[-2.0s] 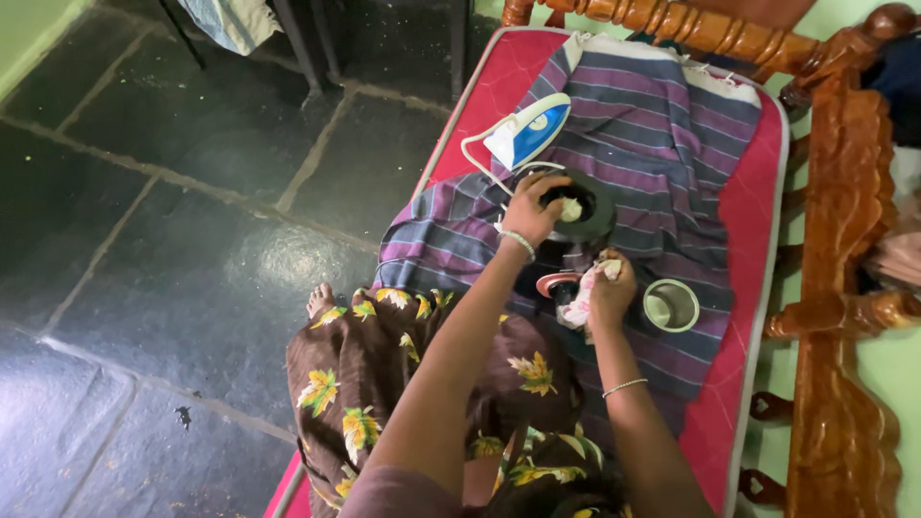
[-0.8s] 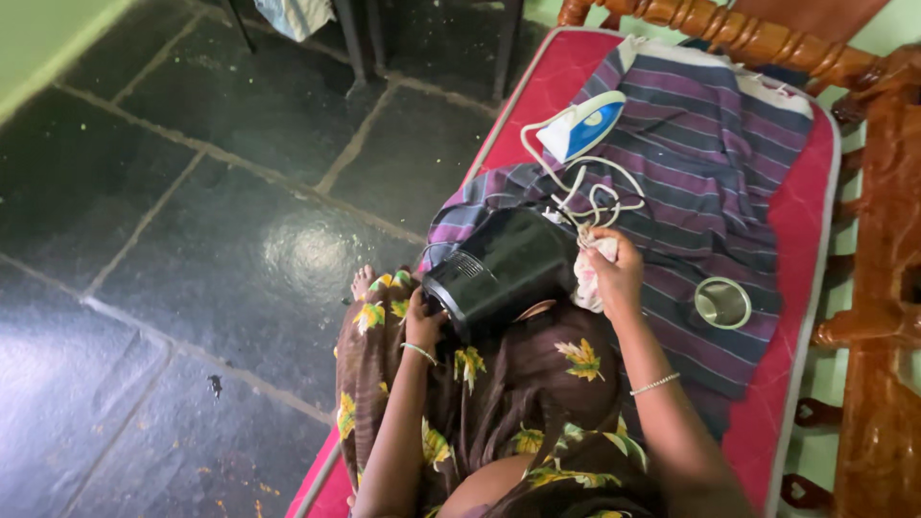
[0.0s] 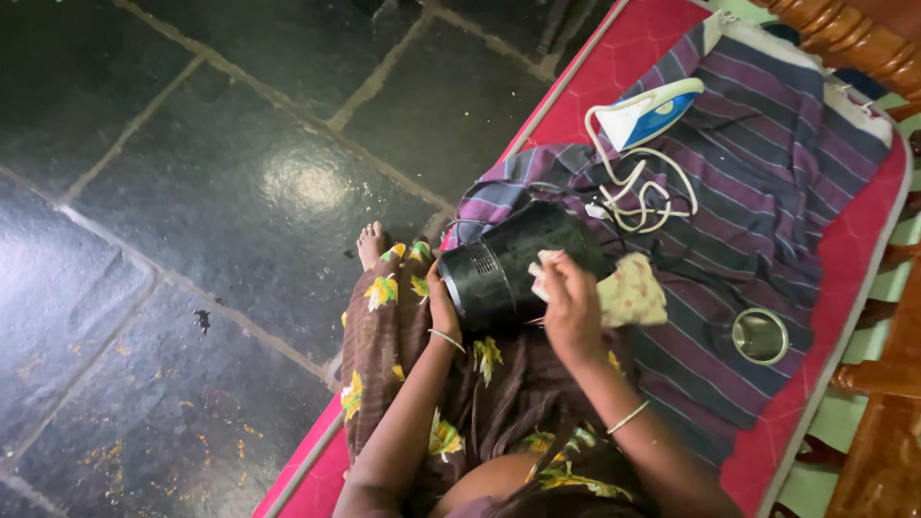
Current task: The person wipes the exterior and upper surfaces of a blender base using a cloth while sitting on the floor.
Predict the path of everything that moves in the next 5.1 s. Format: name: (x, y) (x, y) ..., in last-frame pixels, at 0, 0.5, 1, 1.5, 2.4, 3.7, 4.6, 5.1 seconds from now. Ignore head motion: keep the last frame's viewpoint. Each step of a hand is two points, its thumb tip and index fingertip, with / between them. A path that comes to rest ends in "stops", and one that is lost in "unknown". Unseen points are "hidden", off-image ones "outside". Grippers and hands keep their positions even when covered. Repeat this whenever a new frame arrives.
black blender base: (518, 268) (518, 260) (524, 264) (545, 259) (548, 247) (512, 264) (531, 254) (527, 266)
white floral cloth: (619, 291) (605, 307) (632, 290) (588, 330) (563, 307) (559, 284) (607, 319) (621, 298)
left hand: (439, 275)/(444, 258) (442, 271)/(441, 256) (485, 282)/(454, 248) (491, 289)/(451, 246) (429, 266)/(457, 239) (488, 293)/(449, 246) (485, 295)/(450, 245) (476, 294)/(445, 244)
right hand: (551, 279)/(547, 258) (531, 278)/(520, 263) (568, 234)/(558, 220) (504, 328)/(494, 318) (462, 296)/(453, 288) (520, 192)/(521, 197) (535, 300)/(509, 292) (607, 242)/(591, 224)

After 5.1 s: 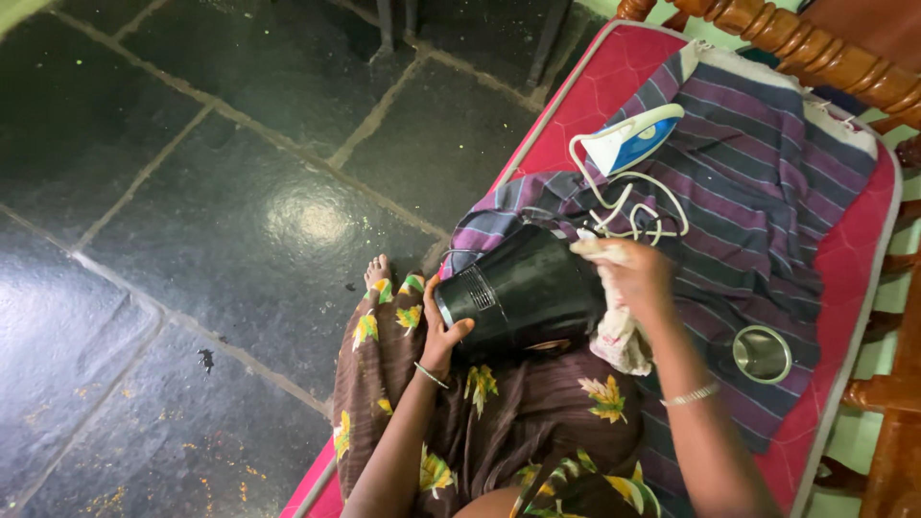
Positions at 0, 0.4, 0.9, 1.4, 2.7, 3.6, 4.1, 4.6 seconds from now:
white floral cloth: (616, 325) (598, 295) (613, 337) (593, 332) (603, 280) (615, 297) (608, 300) (606, 296)
left hand: (471, 325)/(439, 276) (466, 322)/(436, 275) (458, 322)/(434, 275) (453, 321)/(432, 274) (452, 319)/(434, 273) (447, 317)/(431, 271) stops
right hand: (600, 269)/(583, 252) (547, 220)/(551, 215) (569, 251)/(570, 245) (594, 329)/(581, 318) (559, 237)/(550, 233) (585, 332)/(573, 303) (584, 355)/(575, 341) (617, 342)/(624, 336)

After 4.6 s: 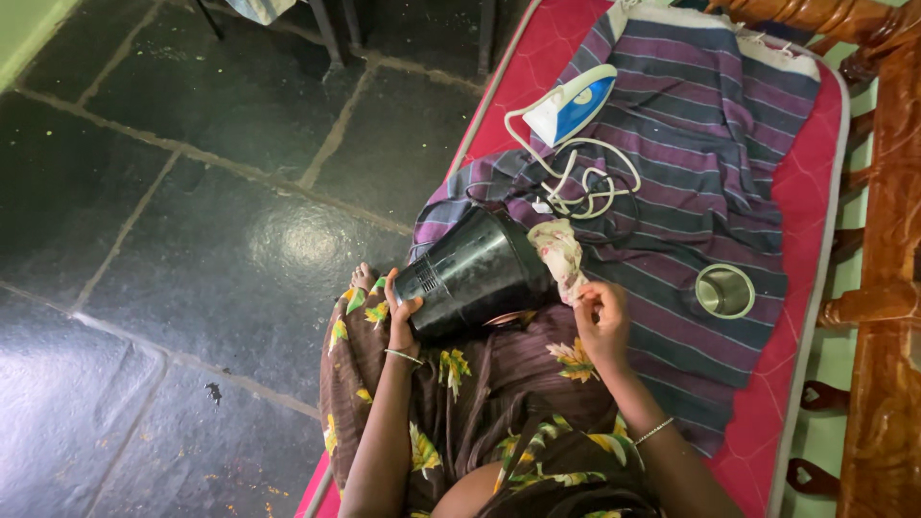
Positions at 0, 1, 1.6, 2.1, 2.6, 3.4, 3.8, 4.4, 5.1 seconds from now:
white floral cloth: (560, 256) (635, 291) (686, 338) (707, 350) (669, 349) (721, 344) (732, 341) (719, 341) (707, 340)
right hand: (579, 298)/(583, 290) (708, 267)/(674, 267) (741, 312)/(724, 297) (760, 314)/(759, 307) (709, 282)/(706, 285) (756, 291)/(769, 279) (780, 279)/(791, 255) (761, 292)/(761, 282) (743, 302)/(770, 273)

